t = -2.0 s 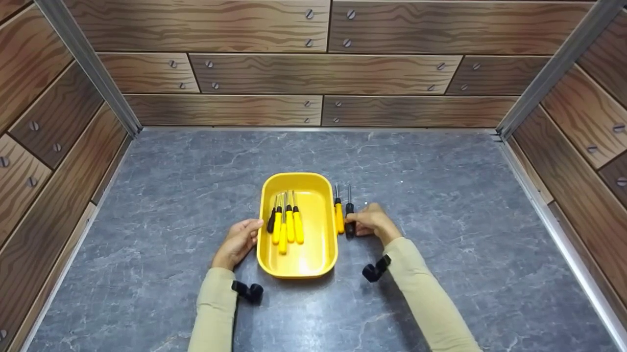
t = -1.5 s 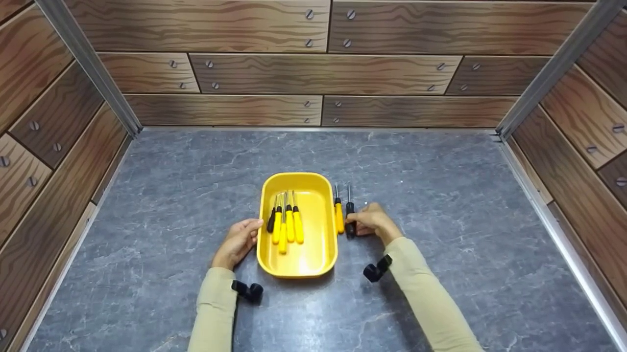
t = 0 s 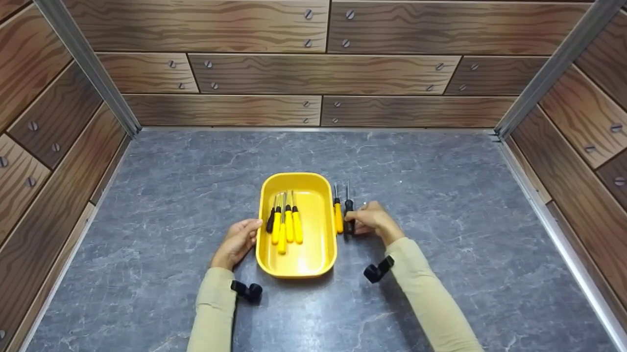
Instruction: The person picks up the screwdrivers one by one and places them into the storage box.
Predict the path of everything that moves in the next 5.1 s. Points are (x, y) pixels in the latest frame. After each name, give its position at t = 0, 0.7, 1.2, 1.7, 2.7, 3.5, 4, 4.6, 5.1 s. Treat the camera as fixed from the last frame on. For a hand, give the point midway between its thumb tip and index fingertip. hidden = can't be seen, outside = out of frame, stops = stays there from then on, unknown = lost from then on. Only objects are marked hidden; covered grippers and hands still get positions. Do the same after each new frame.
black-handled screwdriver: (349, 214) (349, 214) (348, 213) (347, 212) (349, 206) (347, 204) (342, 203) (335, 203) (331, 205)
right hand: (357, 222) (357, 221) (356, 221) (355, 221) (356, 215) (354, 214) (349, 215) (343, 215) (339, 216)

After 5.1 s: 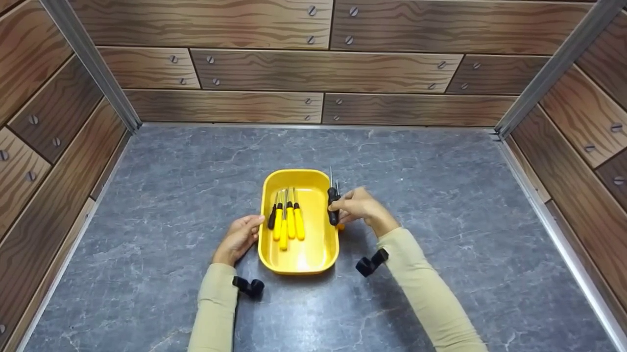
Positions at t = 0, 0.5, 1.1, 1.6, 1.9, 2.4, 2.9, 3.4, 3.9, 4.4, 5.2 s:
black-handled screwdriver: (333, 201) (327, 204) (324, 204) (321, 205) (317, 206) (312, 207) (309, 208) (308, 211) (309, 215) (306, 219) (308, 220)
right hand: (341, 213) (336, 216) (331, 216) (328, 218) (325, 218) (321, 220) stops

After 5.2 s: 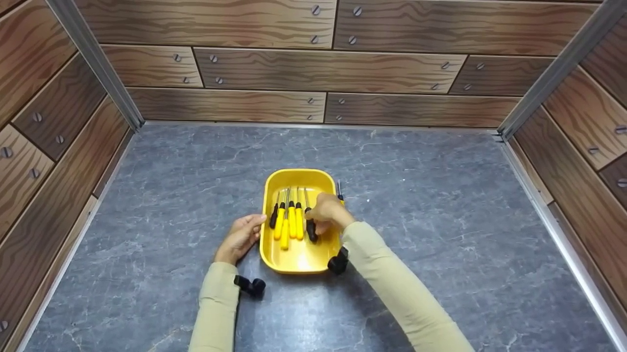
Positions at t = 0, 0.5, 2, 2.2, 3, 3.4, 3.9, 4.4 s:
right hand: (320, 221) (322, 219) (325, 217) (326, 216) (341, 209) (348, 209) (355, 215) (357, 220)

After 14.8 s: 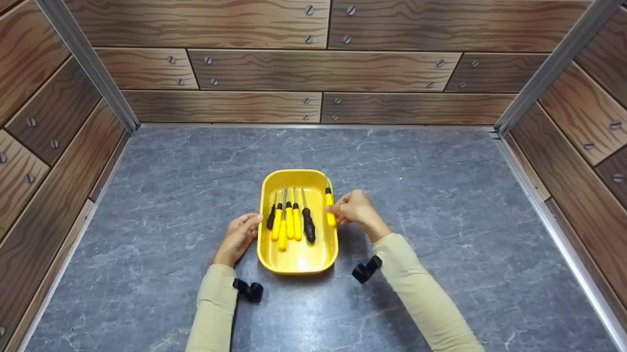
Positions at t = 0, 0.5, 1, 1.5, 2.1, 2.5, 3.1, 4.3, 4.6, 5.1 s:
yellow screwdriver with black collar: (329, 202) (328, 202) (326, 202) (326, 204) (318, 206) (311, 207) (304, 210) (302, 214) (302, 215) (306, 218)
right hand: (337, 214) (336, 214) (335, 215) (334, 217) (327, 220) (319, 219) (313, 222) stops

